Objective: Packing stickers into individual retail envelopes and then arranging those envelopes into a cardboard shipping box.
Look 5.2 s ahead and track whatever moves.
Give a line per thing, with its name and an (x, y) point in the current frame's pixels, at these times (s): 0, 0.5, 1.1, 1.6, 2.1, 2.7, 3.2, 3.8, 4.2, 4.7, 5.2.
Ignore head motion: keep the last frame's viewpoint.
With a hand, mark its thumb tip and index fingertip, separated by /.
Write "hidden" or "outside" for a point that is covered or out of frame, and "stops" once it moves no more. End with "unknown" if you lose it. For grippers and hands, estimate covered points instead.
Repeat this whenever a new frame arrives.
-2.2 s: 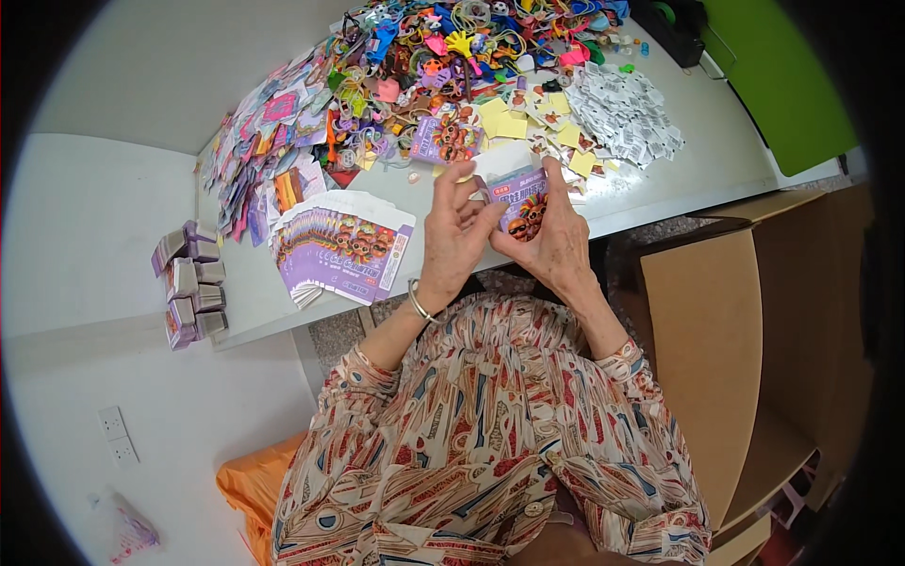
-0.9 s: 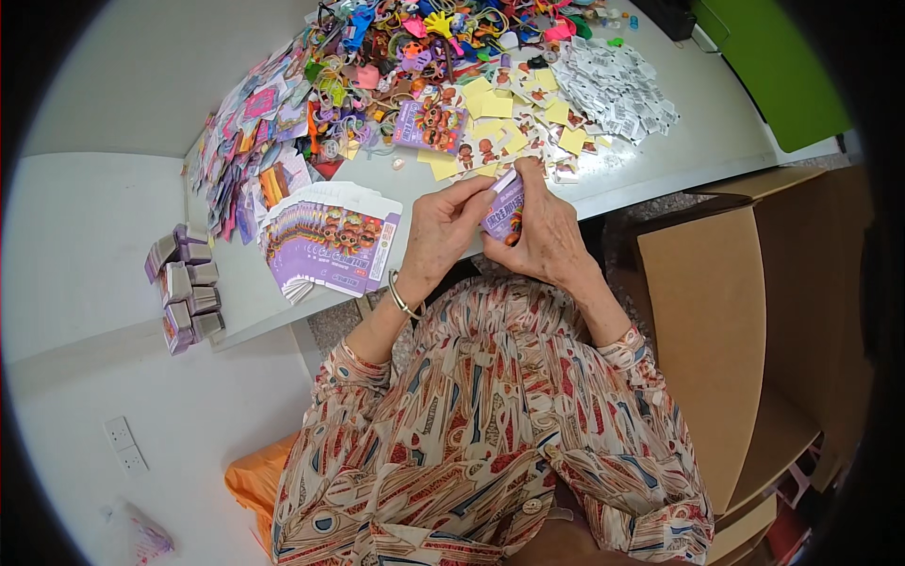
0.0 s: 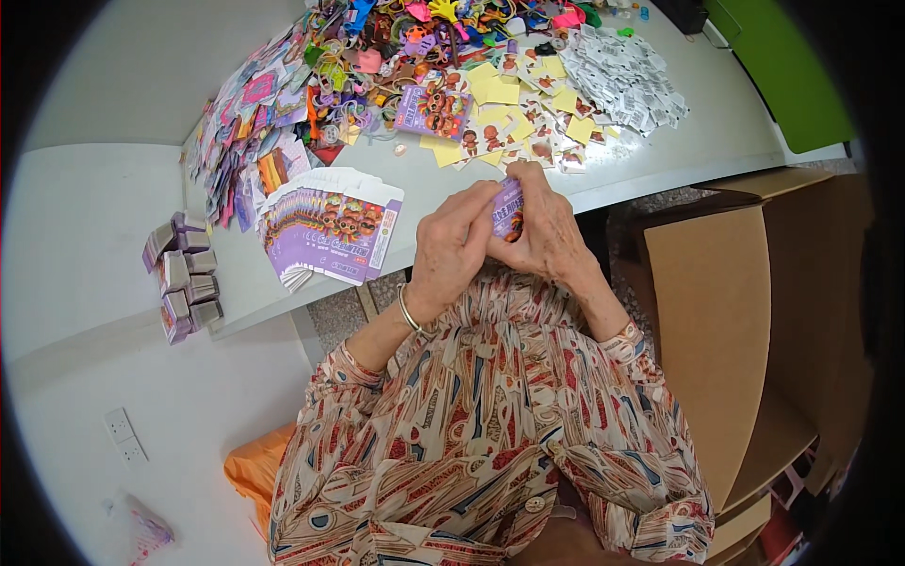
purple printed retail box: (508, 211) (456, 139) (430, 106) (431, 136) (643, 147) (803, 307) (777, 310) (748, 323) (722, 328) (714, 343) (660, 317)
purple printed retail box: (431, 112) (431, 112) (430, 112) (429, 112) (675, 134) (787, 319) (794, 314) (762, 322) (734, 332) (727, 346) (673, 318)
short row of purple retail boxes: hidden hidden hidden hidden hidden hidden (718, 325) (718, 325) (685, 314) (655, 304) (668, 306)
left hand: (489, 212)/(493, 187) (418, 130)/(423, 123) (396, 109)/(397, 105) (415, 143)/(395, 105) (629, 171)/(662, 92) (777, 291)/(839, 323) (778, 289)/(798, 300) (746, 309)/(755, 302) (724, 309)/(731, 304) (715, 324)/(717, 323) (656, 310)/(661, 306)
right hand: (491, 227)/(511, 168) (464, 165)/(506, 95) (440, 132)/(468, 83) (461, 159)/(470, 99) (660, 187)/(676, 131) (811, 322)/(793, 309) (797, 330)/(791, 304) (736, 341)/(754, 322) (654, 356)/(663, 353) (654, 321)/(663, 313) (668, 316)/(671, 313)

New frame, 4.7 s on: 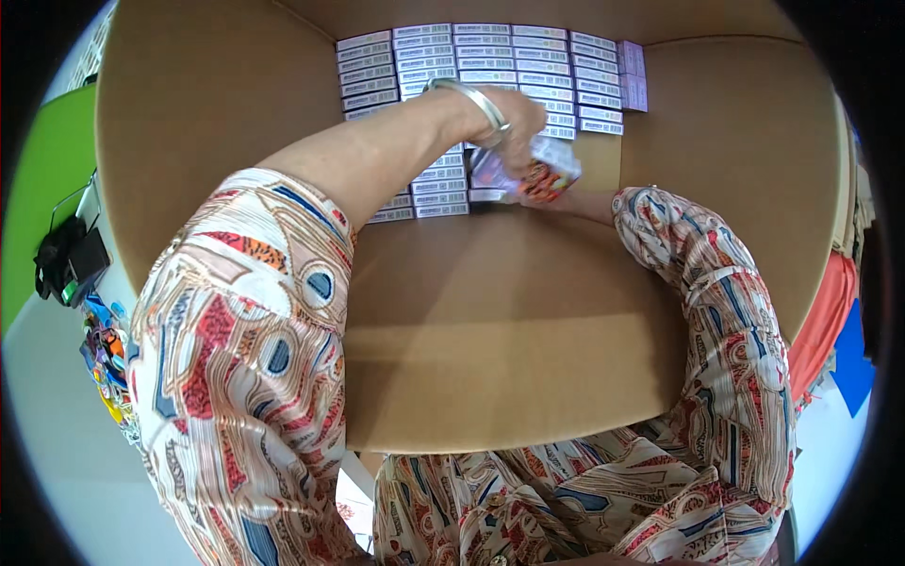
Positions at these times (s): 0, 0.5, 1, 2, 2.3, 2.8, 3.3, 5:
purple printed retail box: (544, 174) (498, 198) (494, 198) (498, 198) (495, 201) (490, 205) (479, 196) (479, 196)
purple printed retail box: (556, 154) (503, 183) (498, 182) hidden hidden (495, 196) (483, 189) (483, 189)
purple printed retail box: (601, 127) (601, 127) (601, 127) (601, 127) (601, 127) (601, 127) (601, 127) (589, 152)
left hand: (509, 176)/(515, 148) (482, 215)/(485, 190) (482, 215)/(489, 190) (498, 219)/(527, 205) (486, 223)/(517, 207) (469, 221)/(498, 188) (476, 228)/(501, 191) (462, 217)/(492, 187)
right hand: (506, 197)/(502, 169) (502, 181)/(504, 162) (501, 165)/(493, 172) (513, 129)/(484, 172) (513, 134)/(490, 169) (499, 129)/(482, 159) (502, 129)/(482, 158) (583, 177)/(607, 144)

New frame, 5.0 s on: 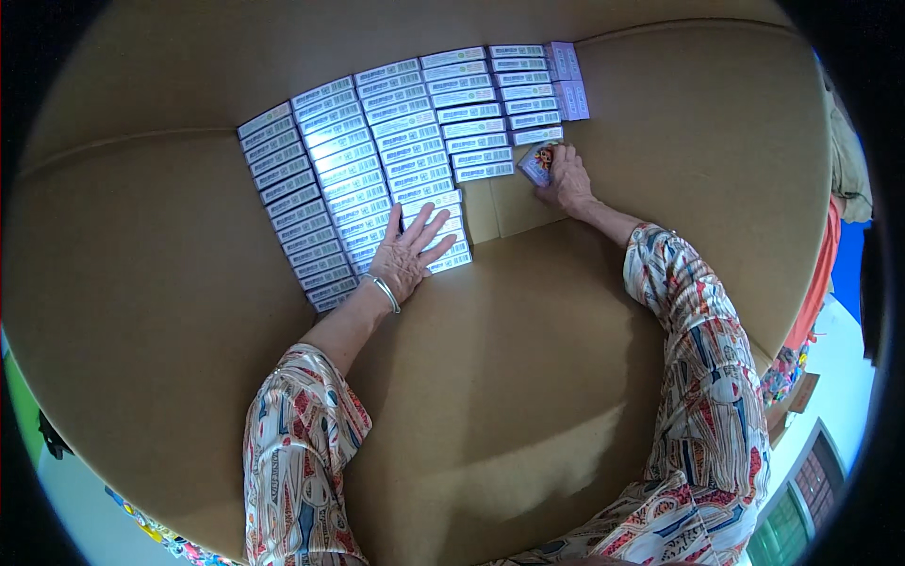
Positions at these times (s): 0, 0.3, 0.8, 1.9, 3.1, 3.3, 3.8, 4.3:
purple printed retail box: (539, 163) (539, 152) (536, 149) (530, 145) hidden hidden hidden hidden
right hand: (538, 190)/(556, 150) (529, 175)/(561, 138) (520, 152)/(563, 127) (535, 128)/(538, 126) (530, 153)/(546, 158) (538, 94)/(566, 99) outside (405, 554)/(383, 543)

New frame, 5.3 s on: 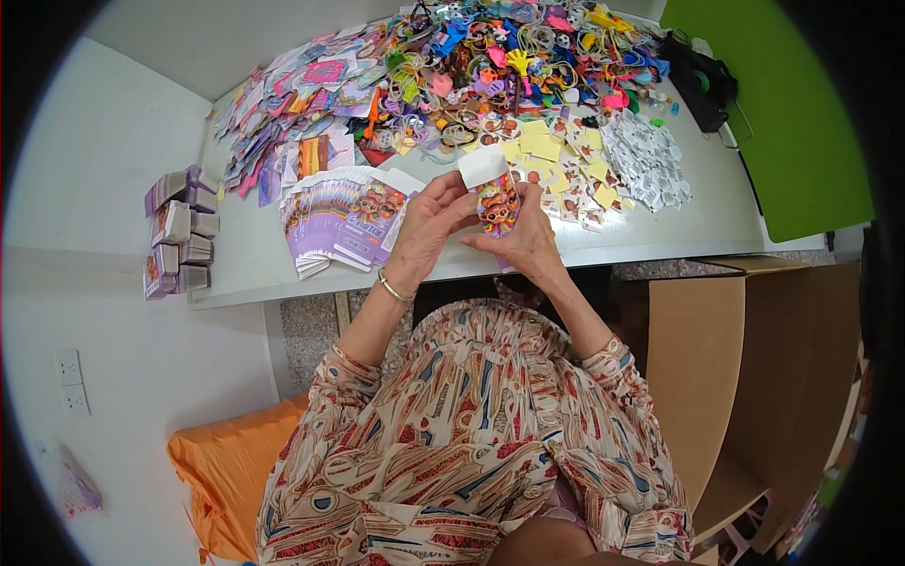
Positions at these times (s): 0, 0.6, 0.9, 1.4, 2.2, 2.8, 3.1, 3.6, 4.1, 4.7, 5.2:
purple retail box with white flaps: (495, 202) (485, 216) (496, 215) (501, 216) (515, 262) (520, 260) (521, 262) (519, 262) (527, 268) (540, 233) (584, 215)
left hand: (472, 193)/(472, 174) (465, 200)/(457, 177) (481, 206)/(478, 180) (480, 220)/(460, 171) (484, 267)/(507, 208) (486, 237)/(493, 208) (488, 229)/(495, 220) (482, 231)/(489, 219) (492, 248)/(507, 224) (500, 224)/(509, 221) (479, 186)/(481, 180)
right hand: (465, 239)/(512, 187) (462, 240)/(514, 190) (467, 243)/(522, 193) (478, 237)/(505, 195) (499, 283)/(494, 241) (496, 270)/(497, 231) (499, 276)/(501, 239) (497, 278)/(498, 237) (498, 277)/(508, 245) (522, 297)/(554, 192) (564, 241)/(598, 200)

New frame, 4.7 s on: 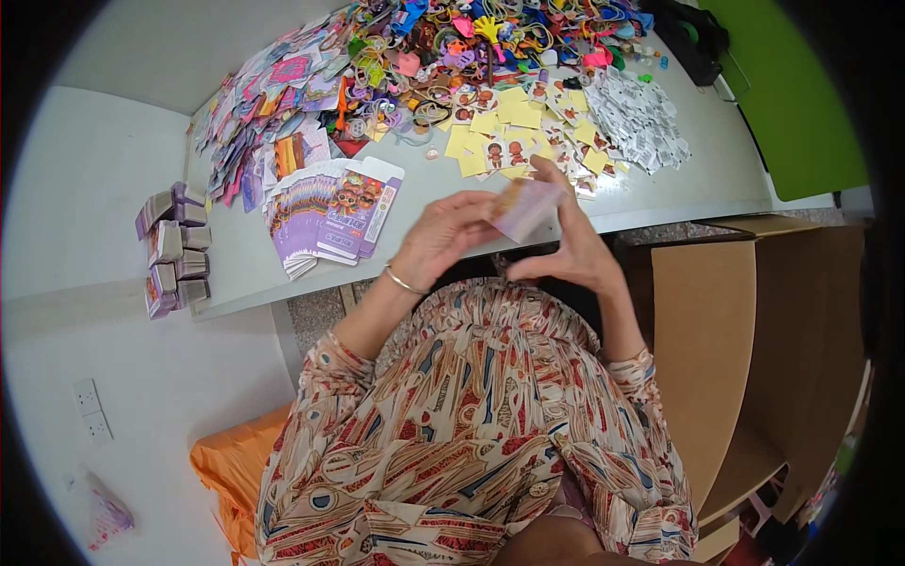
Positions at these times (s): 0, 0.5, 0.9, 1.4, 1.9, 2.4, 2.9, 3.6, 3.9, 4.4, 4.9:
purple retail box with white flaps: (525, 208) (573, 183) (560, 198) (522, 204) (521, 203) (513, 200) (518, 184) (520, 187) (526, 199) (578, 187) (560, 184)
cartoon picture card: hidden hidden hidden hidden hidden hidden (317, 61) (467, 169) (500, 176) hidden hidden
small yellow-backed sticker: hidden hidden hidden hidden hidden hidden hidden hidden hidden (528, 107) (545, 145)
left hand: (483, 201)/(493, 197) (459, 163)/(461, 157) (373, 128)/(363, 124) (362, 149)/(331, 129) (346, 127)/(328, 113) (337, 93)/(329, 81) (312, 65)/(308, 56) (448, 146)/(447, 135) (493, 178)/(494, 146) (520, 119)/(515, 111) (536, 147)/(537, 143)
right hand: (511, 277)/(537, 162) (555, 212)/(588, 166) (552, 225)/(583, 170) (522, 243)/(549, 179) (518, 241)/(546, 179) (514, 239)/(542, 175) (519, 223)/(551, 164) (526, 227)/(557, 160) (532, 240)/(559, 179) (574, 226)/(611, 177) (559, 221)/(590, 166)

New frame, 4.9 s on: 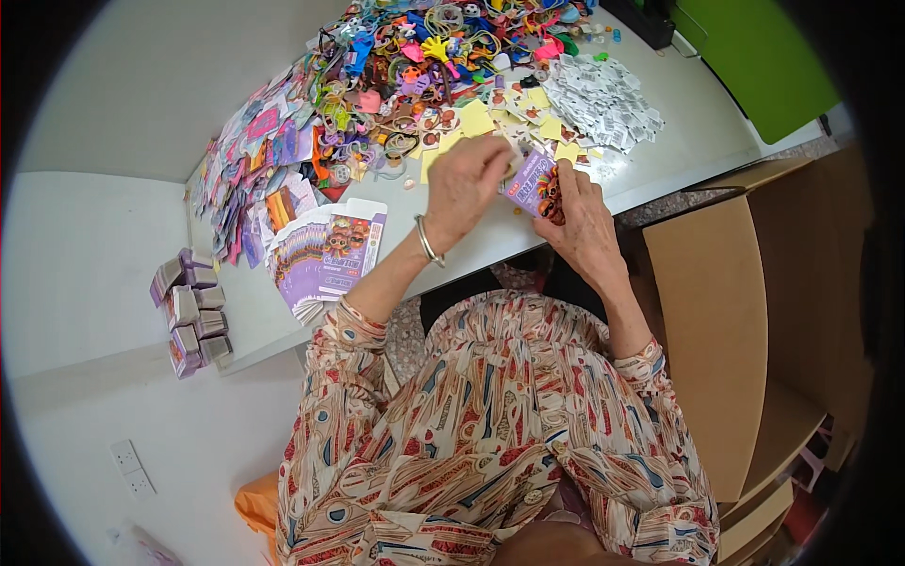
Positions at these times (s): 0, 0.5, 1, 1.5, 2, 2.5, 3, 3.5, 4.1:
purple retail box with white flaps: (537, 187) (537, 185) (529, 186) (521, 194) (531, 188) (532, 188) (550, 175) (575, 180) (590, 191)
small pale trinket: hidden hidden (379, 140) (489, 157) hidden hidden hidden hidden hidden
small purple plastic toy: (413, 82) (413, 82) (413, 82) (413, 82) (413, 82) (419, 82) (470, 81) hidden hidden
left hand: (503, 157)/(504, 152) (397, 139)/(387, 136) (378, 150)/(375, 143) (484, 164)/(479, 155) (471, 150)/(469, 139) (423, 86)/(418, 82) (475, 92)/(472, 86) (571, 103)/(553, 93) (556, 86)/(545, 92)
right hand: (545, 224)/(564, 162) (544, 225)/(568, 166) (540, 228)/(561, 165) (531, 230)/(547, 172) (541, 230)/(564, 170) (541, 228)/(566, 170) (554, 219)/(586, 159) (577, 224)/(609, 173) (587, 230)/(621, 185)

